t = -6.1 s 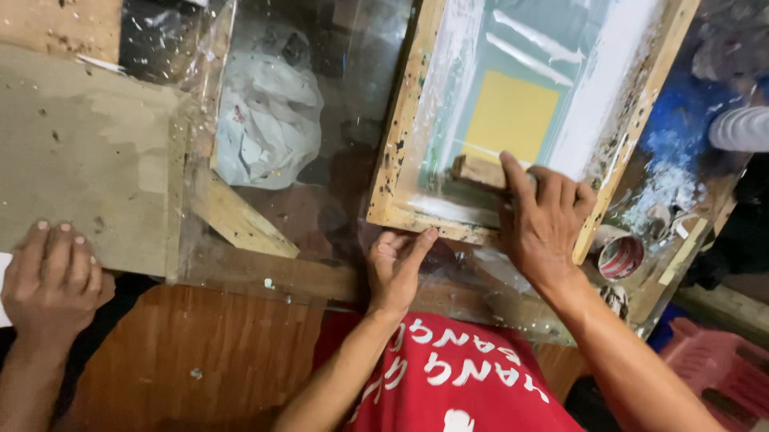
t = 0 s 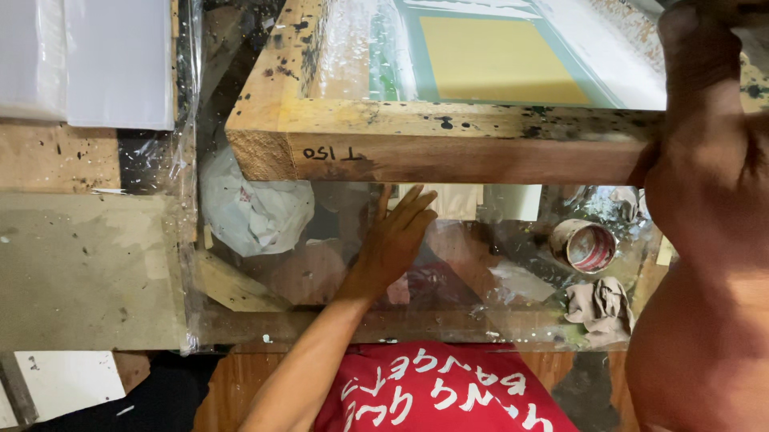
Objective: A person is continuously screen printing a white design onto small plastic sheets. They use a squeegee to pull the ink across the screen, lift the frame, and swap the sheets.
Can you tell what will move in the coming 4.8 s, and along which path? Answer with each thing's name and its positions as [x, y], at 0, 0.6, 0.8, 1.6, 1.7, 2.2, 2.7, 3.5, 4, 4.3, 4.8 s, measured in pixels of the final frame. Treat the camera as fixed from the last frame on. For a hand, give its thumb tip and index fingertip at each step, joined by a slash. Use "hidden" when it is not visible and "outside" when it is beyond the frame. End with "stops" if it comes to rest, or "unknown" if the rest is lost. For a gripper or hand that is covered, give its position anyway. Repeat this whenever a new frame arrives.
wooden-handled squeegee: hidden hidden hidden [480, 93] [478, 36] [443, 125] [446, 245] [438, 203] [439, 198] [423, 78] [429, 187]
wooden screen printing frame: [493, 72] [493, 80] [493, 83] [453, 120] [452, 124] [455, 122] [455, 122] [455, 119] [452, 117] [446, 121] [445, 119]
left hand: [423, 226]/[433, 225] [425, 226]/[435, 223] [426, 223]/[435, 224] [413, 304]/[392, 294] [414, 303]/[393, 293] [416, 304]/[397, 294] [420, 301]/[396, 296] [407, 280]/[403, 272] [407, 276]/[402, 274] stops

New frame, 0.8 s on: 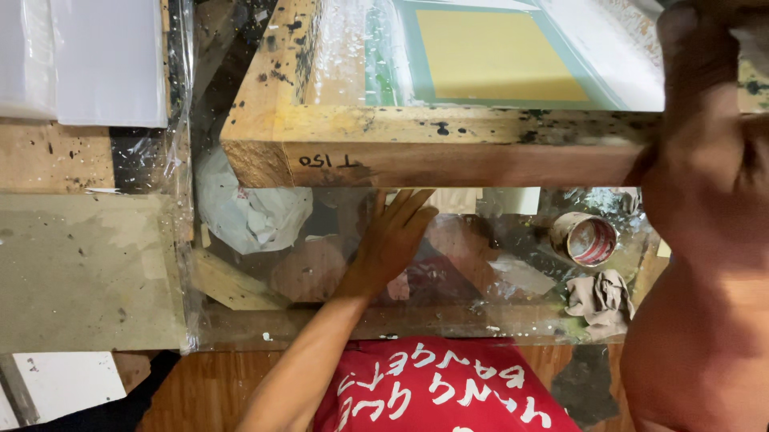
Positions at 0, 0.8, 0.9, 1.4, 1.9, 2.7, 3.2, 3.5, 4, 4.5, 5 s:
wooden-handled squeegee: hidden [477, 85] [474, 27] [440, 119] [445, 241] [436, 198] [437, 193] [419, 70] [427, 182] [425, 190] [423, 80]
wooden screen printing frame: [490, 74] [450, 113] [449, 117] [452, 116] [452, 116] [452, 112] [449, 110] [443, 115] [442, 112] [438, 112] [441, 118]
left hand: [424, 219]/[434, 220] [412, 300]/[391, 291] [413, 299]/[392, 289] [415, 301]/[396, 291] [419, 298]/[395, 293] [406, 277]/[402, 268] [406, 272]/[401, 270] [402, 272]/[403, 271] [402, 270]/[401, 271] [404, 270]/[407, 269] [406, 276]/[395, 301]
right hand: [679, 44]/[696, 23] [502, 111]/[494, 81] [500, 58]/[486, 26] [463, 133]/[444, 101] [445, 270]/[450, 220] [467, 221]/[438, 183] [454, 203]/[438, 172] [449, 94]/[424, 49] [449, 198]/[430, 166] [444, 208]/[426, 176] [450, 107]/[430, 61]

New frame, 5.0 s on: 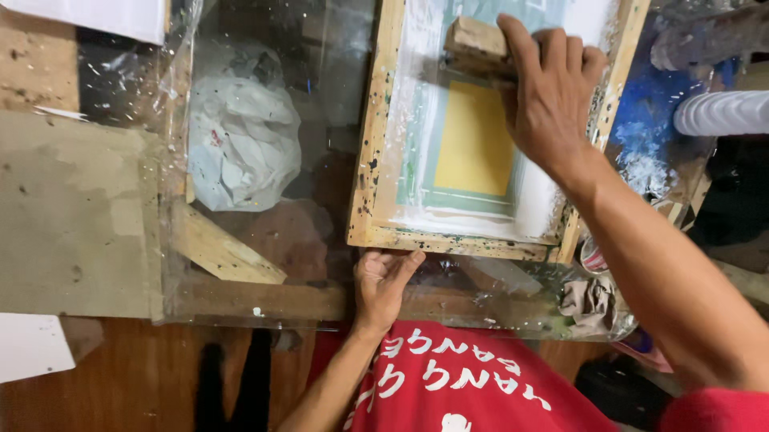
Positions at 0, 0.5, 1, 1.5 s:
wooden-handled squeegee: [490, 48] [719, 94] [729, 143] [743, 211]
wooden screen printing frame: [493, 96] [578, 62] [542, 5] [607, 75]
left hand: [421, 260]/[406, 286] [497, 279]/[484, 266] [432, 80]/[429, 99] [452, 287]/[468, 273]
right hand: [508, 86]/[510, 26] [740, 165]/[755, 124] [742, 136]/[750, 110] [735, 254]/outside

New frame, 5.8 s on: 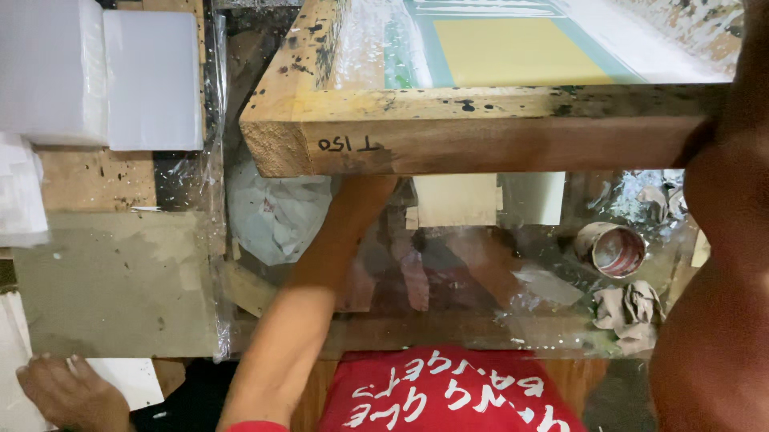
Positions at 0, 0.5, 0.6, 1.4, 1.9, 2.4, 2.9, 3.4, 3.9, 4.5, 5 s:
wooden-handled squeegee: hidden hidden hidden [535, 198] [477, 242] [453, 125] [448, 78] [459, 240] [440, 101] outside [427, 82]
wooden screen printing frame: [511, 66] [521, 72] [523, 73] [469, 121] [463, 125] [464, 127] [457, 126] [452, 130] [456, 129] [434, 130] [438, 127]
small clear plastic sheet: [455, 196] [277, 221] [236, 249] [216, 274] [216, 274] hidden hidden hidden hidden hidden hidden
left hand: [402, 161]/[406, 165] [205, 232]/[197, 223] [161, 270]/[155, 259] [447, 326]/[422, 298] [434, 308]/[406, 316] [437, 310]/[413, 308] [436, 305]/[409, 309] [433, 306]/[422, 305] [436, 306]/[416, 295] [418, 285]/[412, 263] [421, 291]/[413, 254]

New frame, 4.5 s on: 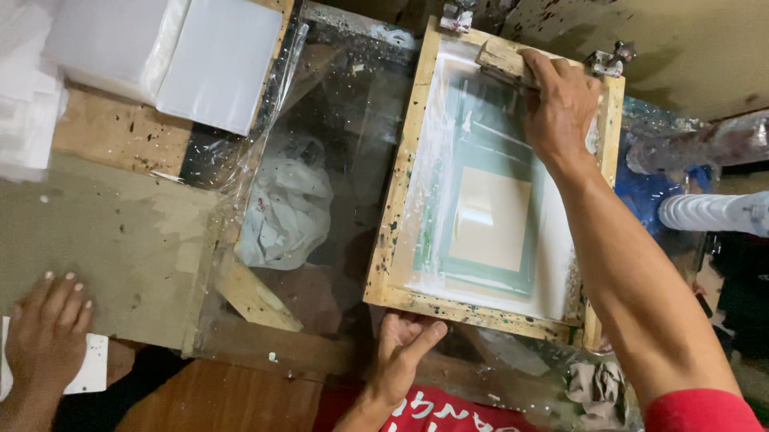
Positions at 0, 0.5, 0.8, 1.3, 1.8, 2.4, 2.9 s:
wooden-handled squeegee: [514, 66] [493, 142] [479, 276] [515, 95] [492, 59] [469, 118] [499, 267]
left hand: [448, 324]/[440, 301] [449, 330]/[442, 292] [446, 333]/[442, 300] [445, 332]/[434, 307] [443, 321]/[429, 306] [443, 319]/[418, 325] [442, 333]/[445, 324]
right hand: [519, 101]/[527, 60] [515, 159]/[497, 133] [494, 285]/[483, 260] [534, 135]/[533, 90] [514, 91]/[503, 57] [486, 128]/[475, 112] [520, 283]/[510, 264]

